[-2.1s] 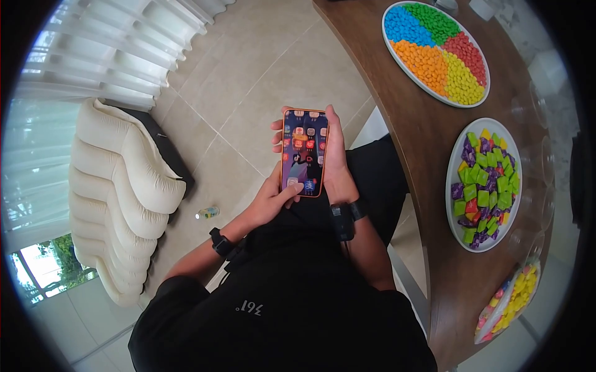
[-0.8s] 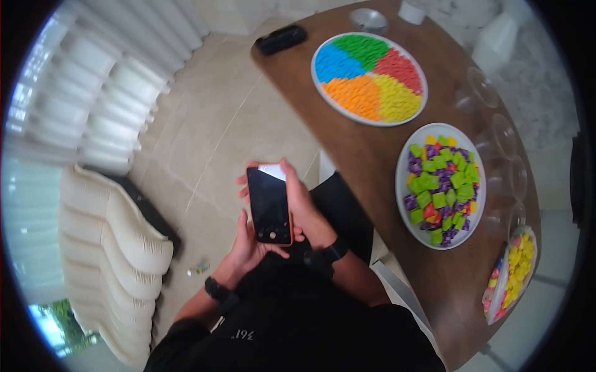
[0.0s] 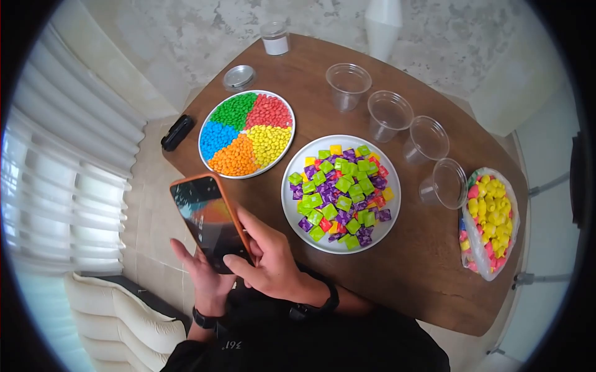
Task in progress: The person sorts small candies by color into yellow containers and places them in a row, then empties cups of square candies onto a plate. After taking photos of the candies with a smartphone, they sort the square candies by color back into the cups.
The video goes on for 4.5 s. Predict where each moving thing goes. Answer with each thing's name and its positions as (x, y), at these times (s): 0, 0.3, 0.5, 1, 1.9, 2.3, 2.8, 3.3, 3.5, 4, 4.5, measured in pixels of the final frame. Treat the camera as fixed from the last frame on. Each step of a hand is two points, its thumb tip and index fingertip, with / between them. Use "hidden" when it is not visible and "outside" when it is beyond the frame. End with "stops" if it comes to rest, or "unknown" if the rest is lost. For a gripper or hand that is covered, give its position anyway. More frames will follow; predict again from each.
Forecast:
smartphone in orange case: (212, 223) (212, 213) (210, 215) (214, 210) (214, 210) (215, 211) (233, 224) (252, 237) (298, 260) (315, 272) (310, 285)
left hand: (165, 242)/(215, 212) (158, 238)/(207, 199) (155, 241)/(206, 202) (160, 232)/(217, 200) unknown
right hand: (229, 260)/(232, 206) (230, 261)/(239, 195) (229, 263)/(237, 195) (233, 252)/(241, 186) stops

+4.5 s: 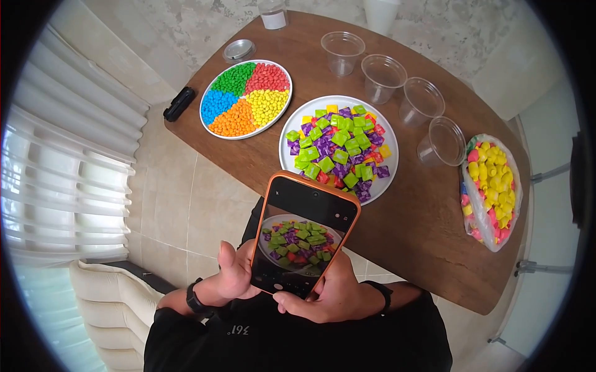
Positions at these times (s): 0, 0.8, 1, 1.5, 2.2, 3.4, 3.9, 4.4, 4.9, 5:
smartphone in orange case: (302, 236) (303, 237) (301, 236) (226, 236) (218, 246) hidden hidden hidden hidden hidden
left hand: (211, 240)/(299, 232) (210, 241)/(298, 235) (208, 239)/(298, 232) (178, 237)/(235, 227) (195, 236)/(225, 226) (257, 252)/(250, 229) (259, 252)/(258, 231) (262, 248)/(260, 230) (246, 250)/(255, 241) (248, 246)/(257, 237)
right hand: (280, 298)/(279, 265) (276, 292)/(279, 256) (275, 291)/(277, 255) (254, 240)/(235, 220) (243, 228)/(246, 228) (253, 238)/(259, 238) (265, 218)/(273, 220) (264, 211)/(271, 214) (255, 231)/(260, 231) (255, 232)/(258, 232)

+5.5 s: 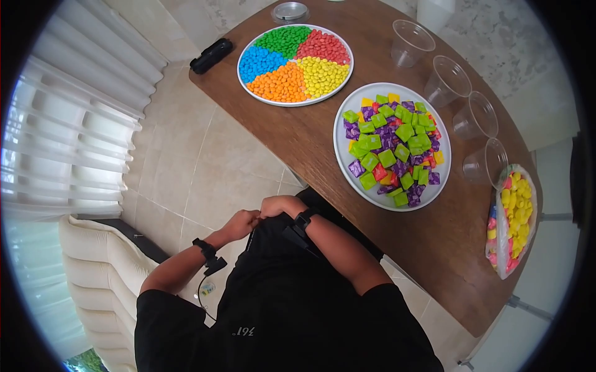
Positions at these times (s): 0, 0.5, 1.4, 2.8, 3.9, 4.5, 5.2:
heap of wrapped square candies: (394, 147) (394, 147) (394, 147) (397, 143) (402, 144) (404, 141) (410, 126)
left hand: (257, 220)/(260, 218) (243, 232)/(240, 229) (296, 167)/(297, 164) (393, 160)/(424, 107) (381, 149)/(421, 108) (391, 142)/(424, 114) (400, 124)/(416, 103)
right hand: (264, 217)/(266, 214) (268, 214)/(268, 209) (288, 283)/(293, 267) (392, 168)/(428, 107) (392, 167)/(426, 110) (398, 159)/(425, 114) (415, 140)/(436, 102)

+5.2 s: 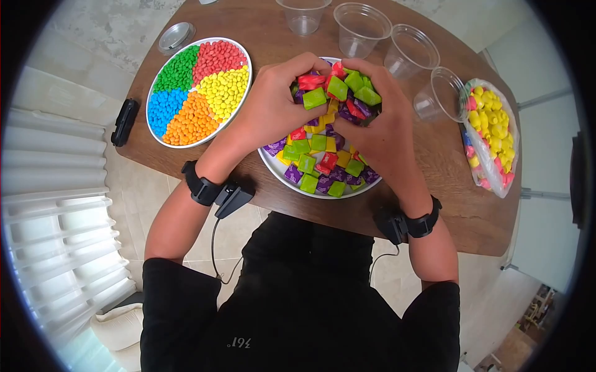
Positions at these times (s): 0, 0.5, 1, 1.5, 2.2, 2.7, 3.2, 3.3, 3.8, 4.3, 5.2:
clear plastic cup: (360, 30) (360, 30) (360, 30) (360, 30) (360, 30) (360, 30) (360, 29) (359, 32) (356, 35) (375, 55) (375, 58)
clear plastic cup: (441, 96) (441, 96) (441, 96) (441, 96) (441, 96) (452, 94) (450, 75) (451, 74) stops
heap of wrapped square candies: (335, 95) (336, 111) (330, 109) (339, 115) (384, 130) stops
green square candy: hidden hidden hidden hidden hidden hidden hidden (411, 141) (404, 117) (412, 85) (363, 61)
left hand: (318, 105)/(327, 74) (326, 115)/(332, 85) (322, 109)/(317, 67) (333, 118)/(333, 73) (384, 127)/(388, 78) (362, 50)/(367, 13) (358, 66)/(355, 32) (358, 62)/(348, 39) (356, 59)/(340, 33) (368, 80)/(374, 13) (372, 83)/(378, 24)
right hand: (340, 116)/(346, 65) (341, 122)/(341, 76) (342, 115)/(351, 77) (333, 117)/(348, 74) (368, 111)/(379, 79) (471, 99)/(472, 110) (452, 91)/(453, 89) (454, 88)/(456, 85) (405, 118)/(412, 108) (420, 93)/(422, 82) (395, 120)/(405, 116)

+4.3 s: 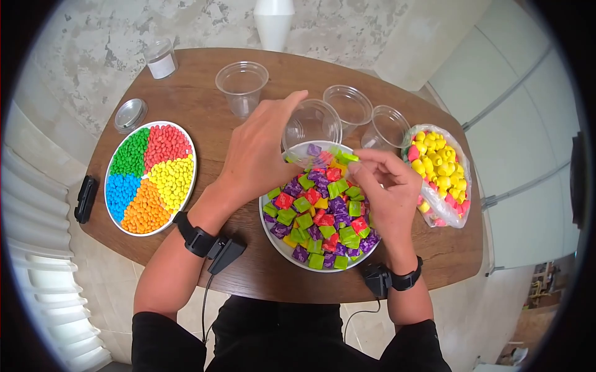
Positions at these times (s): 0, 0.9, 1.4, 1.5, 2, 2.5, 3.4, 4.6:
clear plastic cup: (309, 133) (309, 136) (320, 147) (322, 149) (315, 142) (318, 147) stops
green square candy: (346, 158) (297, 142) (303, 147) (305, 149) hidden hidden hidden hidden
green square candy: (338, 187) (337, 187) (346, 157) (348, 161) (304, 142) hidden hidden hidden
green square candy: hidden hidden hidden (349, 181) (345, 182) (347, 169) hidden hidden
left hand: (304, 161)/(304, 93) (307, 163)/(308, 104) (314, 167)/(324, 115) (316, 169)/(328, 118) (313, 166)/(316, 110) (311, 166)/(322, 116) stops
right hand: (353, 167)/(354, 155) (334, 194)/(344, 187) (354, 168)/(351, 156) (357, 166)/(356, 146) (347, 189)/(354, 180) (348, 174)/(351, 168) (357, 214)/(360, 204) (348, 185)/(354, 182)

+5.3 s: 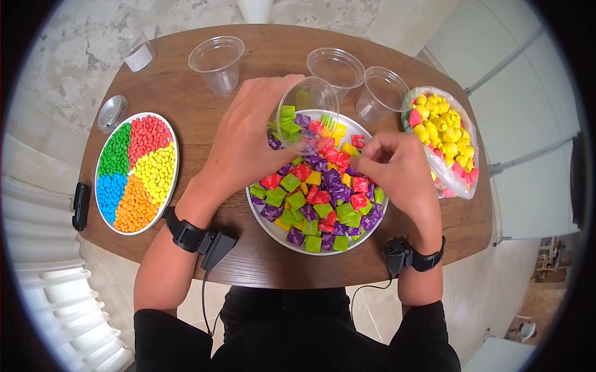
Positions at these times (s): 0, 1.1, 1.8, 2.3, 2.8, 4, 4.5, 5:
clear plastic cup: (305, 115) (292, 101) (301, 111) (304, 115) stops
green square candy: hidden hidden (354, 131) (289, 113) hidden hidden hidden hidden
green square candy: hidden hidden hidden hidden (364, 207) (365, 209) (365, 183) hidden
left hand: (298, 140)/(303, 79) (289, 129)/(286, 64) (299, 141)/(297, 75) (298, 141)/(304, 78) stops
right hand: (356, 162)/(366, 165) (345, 144)/(338, 123) (358, 133)/(358, 119) (370, 134)/(369, 127) (380, 199)/(388, 192) (370, 213)/(379, 198) (360, 193)/(362, 179) (345, 160)/(344, 150)

